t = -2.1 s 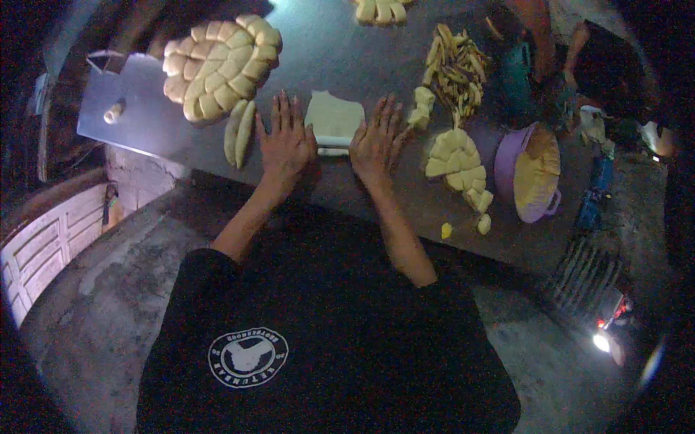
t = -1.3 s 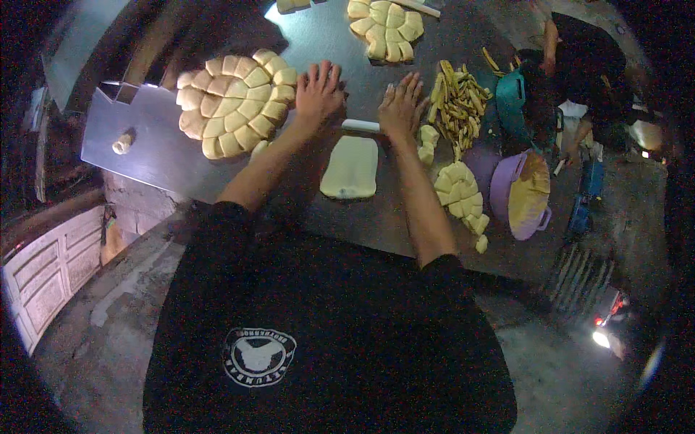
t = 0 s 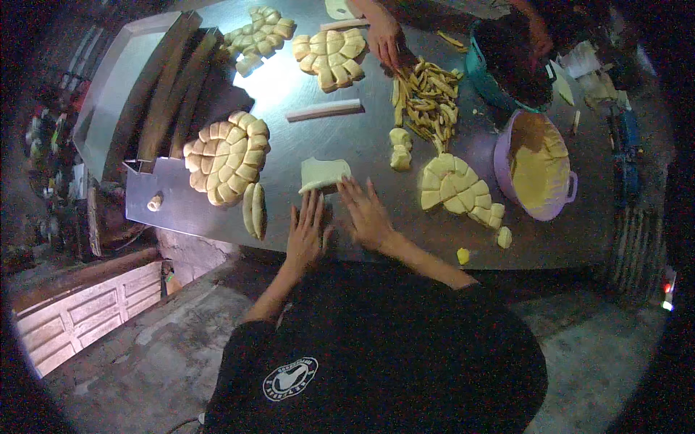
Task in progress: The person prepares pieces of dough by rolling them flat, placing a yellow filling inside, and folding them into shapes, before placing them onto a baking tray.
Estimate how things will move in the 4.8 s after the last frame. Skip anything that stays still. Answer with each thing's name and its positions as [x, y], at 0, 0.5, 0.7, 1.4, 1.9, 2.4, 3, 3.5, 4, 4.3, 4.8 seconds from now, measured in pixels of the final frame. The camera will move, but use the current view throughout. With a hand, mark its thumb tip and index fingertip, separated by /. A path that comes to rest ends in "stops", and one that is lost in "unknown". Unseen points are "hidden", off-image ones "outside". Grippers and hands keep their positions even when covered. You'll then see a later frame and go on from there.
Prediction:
pale dough piece: [325, 176] [332, 162] [328, 164] [277, 215] [290, 219] [294, 215] [136, 146] [118, 148] stops
long dough roll: [248, 209] [248, 209] [248, 209] [252, 211] [278, 204] [284, 199] [128, 132] [111, 146] stops
long dough roll: [258, 209] [258, 209] [258, 209] [264, 212] [284, 213] [289, 207] [133, 139] [114, 147] stops
left hand: [327, 224]/[318, 198] [325, 166]/[319, 156] [314, 171]/[316, 171] [281, 231]/[251, 221] [263, 233]/[254, 216] [273, 228]/[267, 215] [163, 181]/[144, 169] [155, 196]/[153, 190] [280, 204]/[284, 194] [337, 243]/[339, 228] [283, 210]/[281, 196]
right hand: [340, 221]/[342, 185] [336, 164]/[335, 150] [325, 152]/[325, 164] [264, 197]/[258, 185] [302, 185]/[300, 174] [305, 192]/[303, 187] [124, 134]/[120, 120] [101, 115]/[103, 106] [411, 225]/[423, 218] [446, 246]/[466, 245] [306, 232]/[301, 203]

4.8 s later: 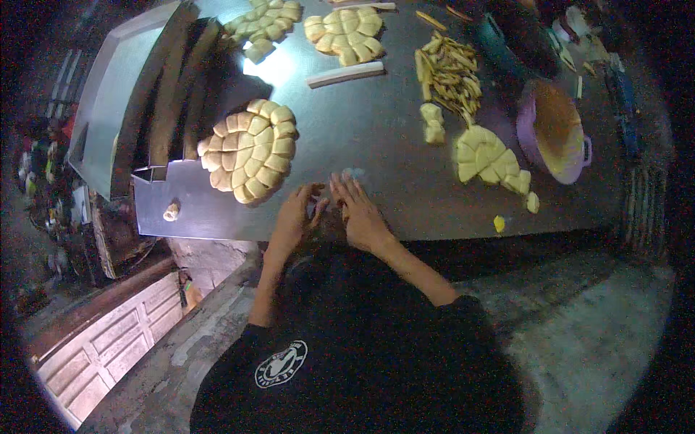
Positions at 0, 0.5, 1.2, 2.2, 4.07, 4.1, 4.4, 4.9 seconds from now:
pale dough piece: hidden hidden [290, 135] [524, 171] [516, 187] [509, 192] [501, 213] [460, 204]
yellow banana strip: hidden hidden hidden hidden [505, 195] [498, 202] [503, 216] [459, 204]
left hand: [324, 201]/[320, 187] [250, 182]/[250, 174] [273, 141]/[277, 123] [513, 184]/[516, 148] [481, 162]/[495, 180] [476, 170]/[493, 189] [493, 209]/[486, 204] [436, 200]/[418, 181]
right hand: [346, 221]/[338, 192] [284, 110]/[288, 103] [293, 144]/[291, 120] [545, 181]/[536, 153] [533, 190]/[521, 167] [526, 190]/[510, 171] [517, 223]/[515, 201] [485, 209]/[477, 186]

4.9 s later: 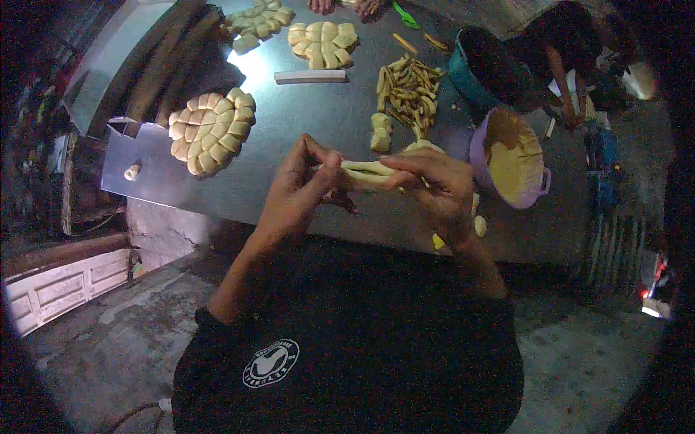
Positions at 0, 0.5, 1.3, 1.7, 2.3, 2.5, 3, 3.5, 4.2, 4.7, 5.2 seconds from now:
white rolling pin: [311, 76] [311, 76] [311, 76] [311, 76] [311, 76] [309, 78] [316, 137] [288, 166] [300, 166] [319, 145] [295, 182]
pale dough piece: [367, 174] [304, 162] [306, 181] [299, 176] [297, 171] [297, 170] [293, 169] [293, 165] [308, 165] [315, 173] [300, 166]
left hand: [338, 161]/[332, 151] [287, 158]/[290, 148] [296, 163]/[277, 132] [289, 170]/[261, 145] [283, 159]/[253, 132] [282, 160]/[252, 136] [281, 166]/[241, 149] [274, 178]/[267, 167] [284, 175]/[288, 157] [301, 141]/[303, 133] [276, 178]/[266, 157]
right hand: [392, 181]/[388, 160] [299, 168]/[305, 153] [305, 163]/[327, 152] [308, 168]/[331, 156] [316, 99]/[322, 86] [320, 87]/[323, 70] [307, 163]/[328, 148] [309, 167]/[296, 150] [317, 172]/[314, 156] [342, 117]/[362, 100] [326, 163]/[339, 143]

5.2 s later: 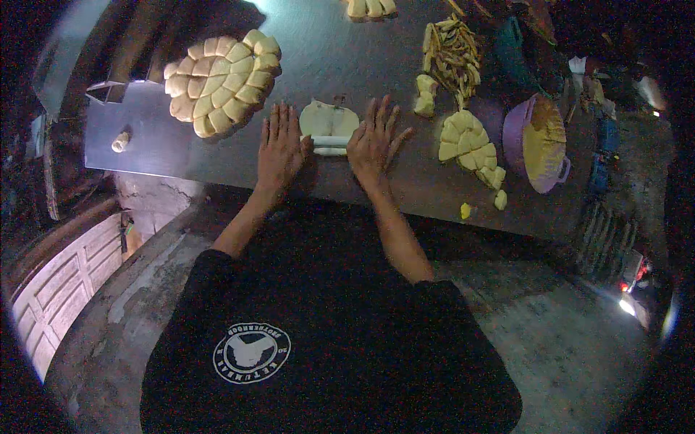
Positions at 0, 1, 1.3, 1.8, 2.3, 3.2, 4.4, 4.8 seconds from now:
white rolling pin: [329, 142] [351, 96] [336, 119] [326, 151] [337, 107] [353, 35] stops
pale dough piece: [329, 122] [344, 134] [337, 133] [328, 123] [337, 144] [326, 118] [327, 86] [268, 129]
left hand: [303, 136]/[291, 111] [328, 83]/[321, 81] [313, 88]/[297, 66] [295, 160]/[288, 137] [311, 84]/[303, 64] [308, 136]/[303, 121] [310, 97]/[310, 76] [208, 110]/[208, 102]
right hand: [363, 123]/[378, 101] [385, 63]/[406, 49] [363, 77]/[383, 54] [363, 139]/[374, 115] [368, 78]/[387, 60] [342, 136]/[344, 129] [335, 93]/[332, 67] [260, 156]/[285, 123]

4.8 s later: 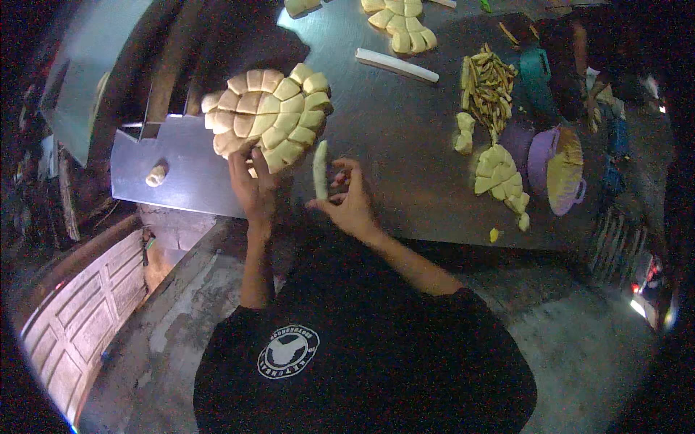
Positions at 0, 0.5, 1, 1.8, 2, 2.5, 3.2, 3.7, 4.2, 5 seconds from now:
small dough lump: [156, 175] [156, 175] [156, 175] [154, 177] [161, 173] [430, 194] [549, 268] [524, 188] [552, 116] [553, 97]
left hand: [258, 152]/[255, 141] [318, 156]/[294, 158] [379, 140]/[370, 114] [161, 172]/[145, 179] [170, 161]/[150, 164] [407, 195]/[388, 164] [517, 246]/[519, 214] [520, 184]/[507, 148] [455, 77]/[442, 65] [481, 98]/[475, 95]
right hand: [313, 196]/[334, 162] [474, 227]/[490, 215] [467, 230]/[479, 210] [298, 110]/[290, 100] [238, 148]/[233, 142] [417, 199]/[411, 177] [543, 263]/[555, 236] [511, 186]/[517, 159] [552, 121]/[555, 109] [559, 80]/[546, 82]

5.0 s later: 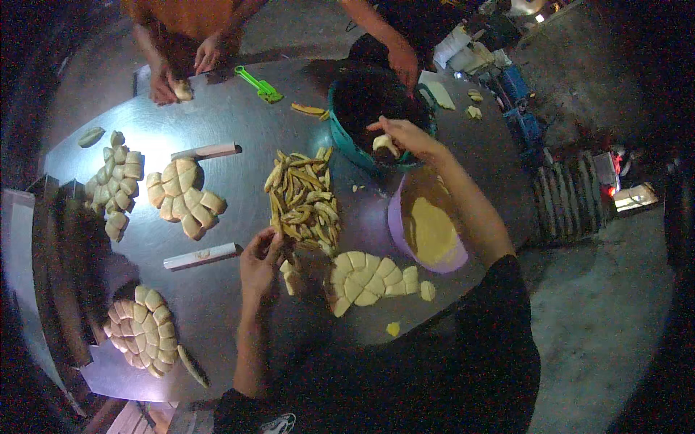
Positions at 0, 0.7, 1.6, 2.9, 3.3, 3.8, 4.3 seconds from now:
small dough lump: [383, 146] [456, 381] outside outside outside [280, 422] [238, 344]
yellow banana strip: [276, 225] [417, 349] [319, 401] [326, 421] hidden hidden hidden
left hand: [278, 236]/[278, 230] [363, 356]/[381, 323] [292, 406]/[299, 399] outside/[314, 415] [350, 416]/[342, 403] [276, 393]/[273, 380] [242, 330]/[221, 321]
right hand: [379, 121]/[370, 132] [448, 332]/[428, 290] [336, 385]/[322, 369] [352, 414]/[341, 409] [353, 396]/[343, 385] [292, 378]/[285, 369] [259, 321]/[272, 310]

